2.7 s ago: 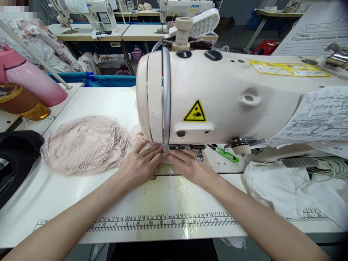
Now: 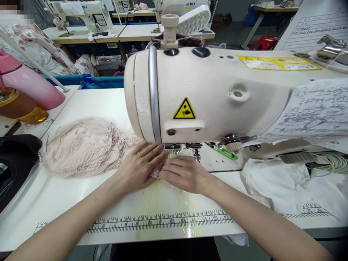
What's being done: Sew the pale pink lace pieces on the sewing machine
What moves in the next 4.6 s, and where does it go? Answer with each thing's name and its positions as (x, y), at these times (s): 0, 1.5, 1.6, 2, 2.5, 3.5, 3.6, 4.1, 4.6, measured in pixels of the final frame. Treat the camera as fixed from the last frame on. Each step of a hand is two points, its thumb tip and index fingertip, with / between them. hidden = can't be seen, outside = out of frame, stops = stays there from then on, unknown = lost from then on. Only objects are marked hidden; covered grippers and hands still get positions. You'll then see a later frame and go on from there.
pale pink lace piece: (155, 161) (150, 151) (150, 150) (148, 148) (145, 145) (141, 140) (141, 140) (136, 136) (134, 136)
left hand: (160, 170)/(169, 152) (159, 164)/(168, 158) (158, 163)/(165, 158) (156, 160)/(159, 156) (158, 159)/(162, 150) (159, 160)/(166, 151) (158, 159)/(166, 152) (161, 159)/(165, 151) (161, 158)/(164, 149)
right hand: (164, 170)/(162, 174) (174, 159)/(169, 164) (172, 161)/(167, 166) (171, 158)/(165, 164) (172, 156)/(168, 159) (176, 155)/(167, 150) (177, 154)/(169, 148) (171, 160)/(167, 151) (171, 162)/(166, 150)

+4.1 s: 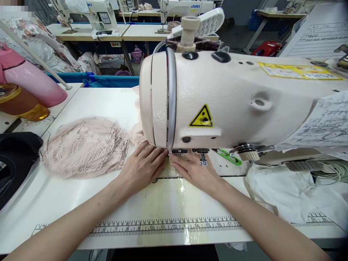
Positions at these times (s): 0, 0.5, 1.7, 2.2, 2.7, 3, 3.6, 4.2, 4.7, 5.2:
pale pink lace piece: (85, 146) (85, 146) (85, 146) (89, 148) (96, 176) (103, 210) (163, 184) (159, 182) stops
left hand: (165, 162)/(168, 153) (165, 161)/(167, 152) (166, 164)/(167, 150) (96, 142)/(97, 147) unknown
right hand: (174, 163)/(170, 153) (174, 165)/(170, 153) (179, 153)/(180, 148) (178, 151)/(179, 150) (180, 151)/(177, 150) (177, 150)/(180, 152) (183, 157)/(172, 156) (184, 159)/(174, 152) (182, 160)/(170, 152) (185, 159)/(172, 152)

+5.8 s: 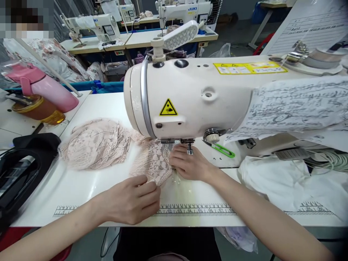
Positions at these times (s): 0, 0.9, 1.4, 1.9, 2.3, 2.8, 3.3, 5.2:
pale pink lace piece: (152, 164) (151, 162) (157, 157) (155, 154) (156, 153) (155, 152) (155, 153) (152, 148)
left hand: (157, 200)/(156, 200) (140, 186)/(148, 181) (159, 169)/(160, 171) (157, 164)/(158, 169) (158, 169)/(165, 162) (160, 167)/(167, 160) (161, 162)/(167, 156) (157, 158)/(165, 149)
right hand: (178, 160)/(173, 166) (167, 183)/(170, 171) (172, 170)/(171, 172) (169, 166)/(168, 170) (172, 166)/(166, 168) (171, 163)/(168, 164) (173, 158)/(169, 157) unknown

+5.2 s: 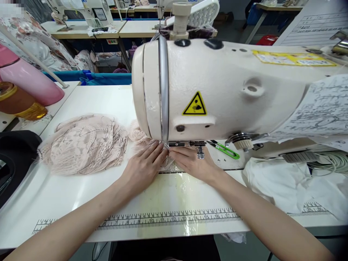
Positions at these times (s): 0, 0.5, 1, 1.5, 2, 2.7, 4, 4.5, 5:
pale pink lace piece: (153, 149) (154, 148) (150, 146) (151, 144) (151, 144) (151, 143) (149, 144) (147, 142) (145, 142)
left hand: (159, 161)/(168, 150) (162, 161)/(171, 151) (154, 160)/(166, 153) (156, 159)/(162, 154) (158, 160)/(166, 154) (159, 161)/(167, 151) (158, 161)/(170, 152) stops

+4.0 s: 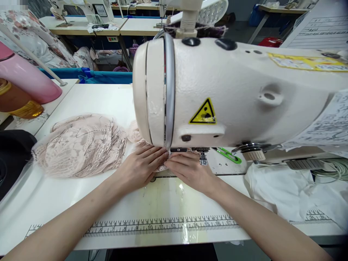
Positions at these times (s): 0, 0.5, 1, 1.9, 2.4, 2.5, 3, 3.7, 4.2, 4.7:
pale pink lace piece: (148, 146) (146, 145) (144, 144) (142, 141) (140, 139) (141, 139) (137, 136) (139, 134) (137, 133) (135, 133)
left hand: (158, 165)/(170, 155) (160, 165)/(170, 154) (162, 164)/(170, 153) (162, 163)/(171, 152) (160, 163)/(170, 155) (159, 162)/(168, 154) (156, 160)/(166, 152) (156, 160)/(163, 157) (159, 163)/(171, 154) (159, 162)/(169, 153)

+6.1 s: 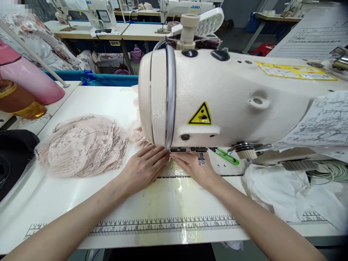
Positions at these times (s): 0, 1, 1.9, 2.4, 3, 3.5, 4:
pale pink lace piece: (138, 135) (137, 134) (136, 133) (141, 133) (148, 133) (148, 133) hidden
pale pink lace piece: (82, 146) (82, 146) (82, 146) (82, 146) (85, 148) (54, 180) (164, 215)
left hand: (163, 164)/(171, 155) (159, 160)/(165, 152) (160, 160)/(165, 151) unknown
right hand: (175, 159)/(169, 154) (169, 164)/(164, 152) (171, 161)/(169, 150) (178, 153)/(176, 146) (178, 152)/(178, 155) (177, 151)/(176, 146) (172, 161)/(174, 153)

